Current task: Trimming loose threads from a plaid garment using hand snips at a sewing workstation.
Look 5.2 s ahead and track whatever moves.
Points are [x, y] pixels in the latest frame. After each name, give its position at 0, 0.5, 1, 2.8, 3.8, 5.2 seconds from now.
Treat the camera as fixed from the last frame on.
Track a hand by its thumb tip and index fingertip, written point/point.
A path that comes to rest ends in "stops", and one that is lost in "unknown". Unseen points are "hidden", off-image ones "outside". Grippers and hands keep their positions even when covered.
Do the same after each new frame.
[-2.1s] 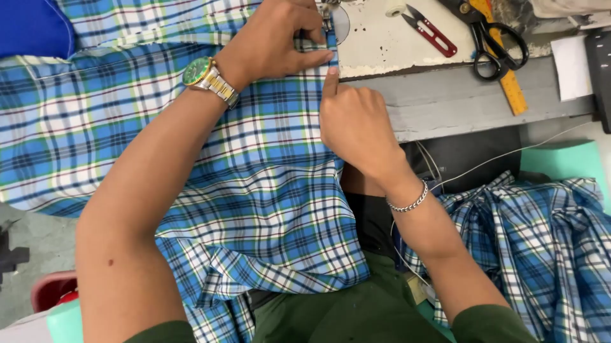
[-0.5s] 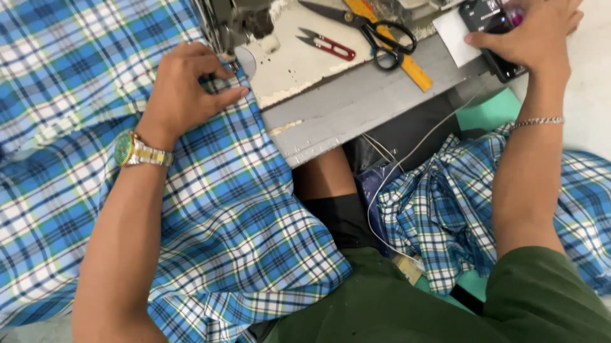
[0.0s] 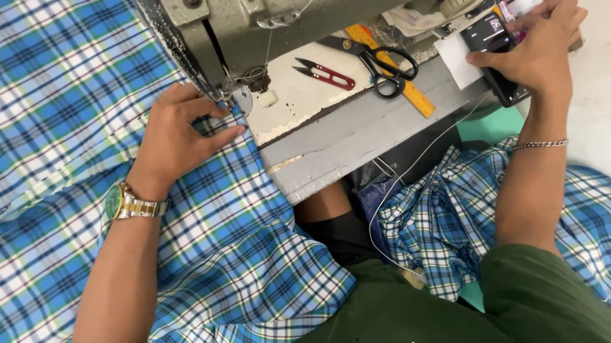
blue plaid garment: [186, 214] [185, 217] [175, 238] [184, 238] [184, 237] [184, 260]
left hand: [243, 130]/[225, 119] [242, 130]/[223, 119] [237, 134]/[214, 131] [247, 130]/[224, 127] [247, 130]/[223, 127] [249, 143]/[220, 146]
right hand: [470, 57]/[514, 44] [471, 57]/[508, 45] [468, 52]/[503, 4] [476, 52]/[504, 7] unknown

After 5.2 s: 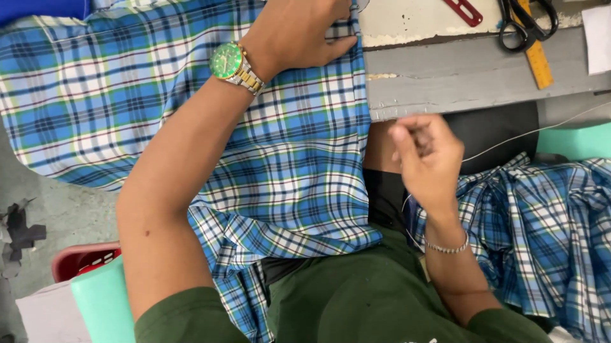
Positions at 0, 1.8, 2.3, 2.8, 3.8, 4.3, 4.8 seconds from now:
left hand: [353, 37]/[329, 23] [367, 96]/[337, 27] unknown
right hand: [397, 129]/[399, 127] [365, 132]/[372, 116] [367, 124]/[373, 115] [363, 127]/[373, 116] [367, 130]/[374, 114] [373, 128]/[376, 115] [371, 134]/[374, 118]

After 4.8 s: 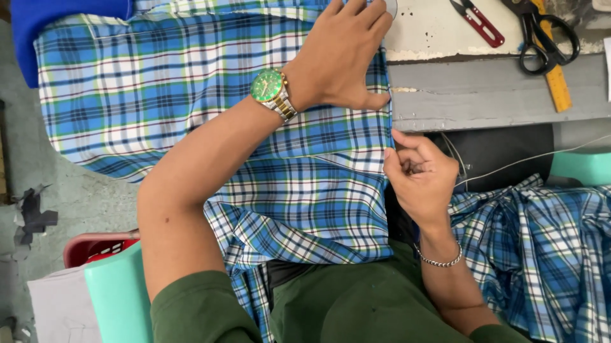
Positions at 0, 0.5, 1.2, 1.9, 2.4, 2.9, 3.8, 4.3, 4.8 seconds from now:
blue plaid garment: [265, 148] [260, 140] [264, 156] [268, 140] [249, 148] [247, 139] [269, 134] stops
left hand: [392, 96]/[380, 31] [386, 81]/[373, 33] [383, 82]/[380, 46] [381, 70]/[375, 30] [217, 39]/outside [339, 3]/outside [383, 55]/outside [385, 50]/outside [375, 48]/[366, 8]
right hand: [388, 147]/[392, 133] [383, 156]/[381, 133] [380, 163]/[381, 134] [380, 151]/[377, 121] [383, 148]/[375, 119] [377, 151]/[374, 119] [381, 144]/[373, 113] [373, 139]/[372, 108] [383, 131]/[371, 102]

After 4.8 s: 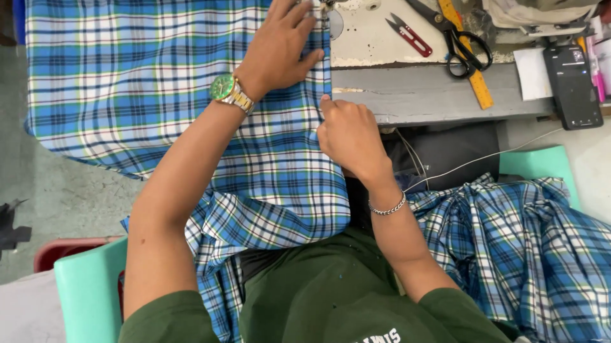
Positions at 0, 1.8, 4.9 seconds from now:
blue plaid garment: [234, 124] [209, 103] [197, 81]
left hand: [325, 53]/[314, 21] [325, 49]/[318, 14] [324, 30]/[320, 2]
right hand: [334, 121]/[324, 97] [337, 90]/[331, 82] [336, 58]/[327, 35]

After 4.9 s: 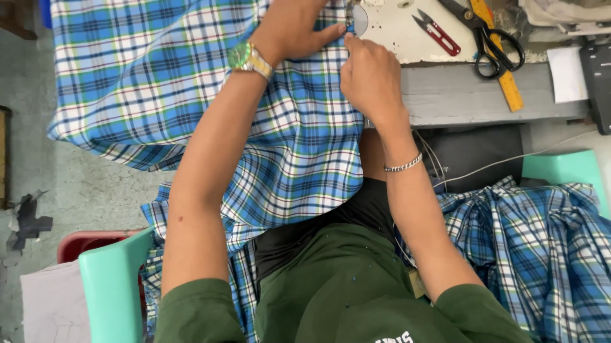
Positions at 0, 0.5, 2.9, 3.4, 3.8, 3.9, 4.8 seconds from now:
blue plaid garment: [215, 81] [218, 101] hidden hidden [243, 123] [236, 123] [251, 123]
left hand: [344, 29]/outside [206, 68]/[198, 28] unknown
right hand: [356, 58]/[348, 34] [344, 124]/[352, 98] [384, 113]/[392, 104] [388, 154]/[384, 138] [357, 157]/[359, 166] [359, 162]/[364, 178] [349, 116]/[375, 125]

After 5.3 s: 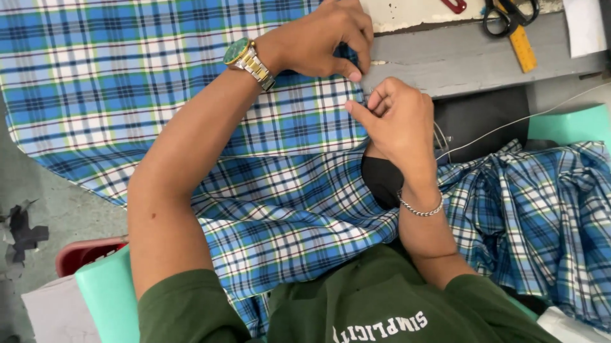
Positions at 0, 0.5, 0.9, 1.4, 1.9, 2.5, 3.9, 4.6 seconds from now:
left hand: [363, 86]/[360, 73] [372, 78]/[361, 71] [368, 84]/[357, 74] [366, 80]/[358, 74] [369, 87]/[358, 74] [363, 69]/[352, 77] [354, 80]/[354, 82] [352, 74]/[349, 85]
right hand: [346, 100]/[373, 111] [354, 94]/[363, 106] [354, 91]/[364, 101] [352, 95]/[361, 97] [355, 93]/[360, 93] [350, 98]/[360, 95] [355, 104]/[355, 101] [354, 110]/[346, 100]

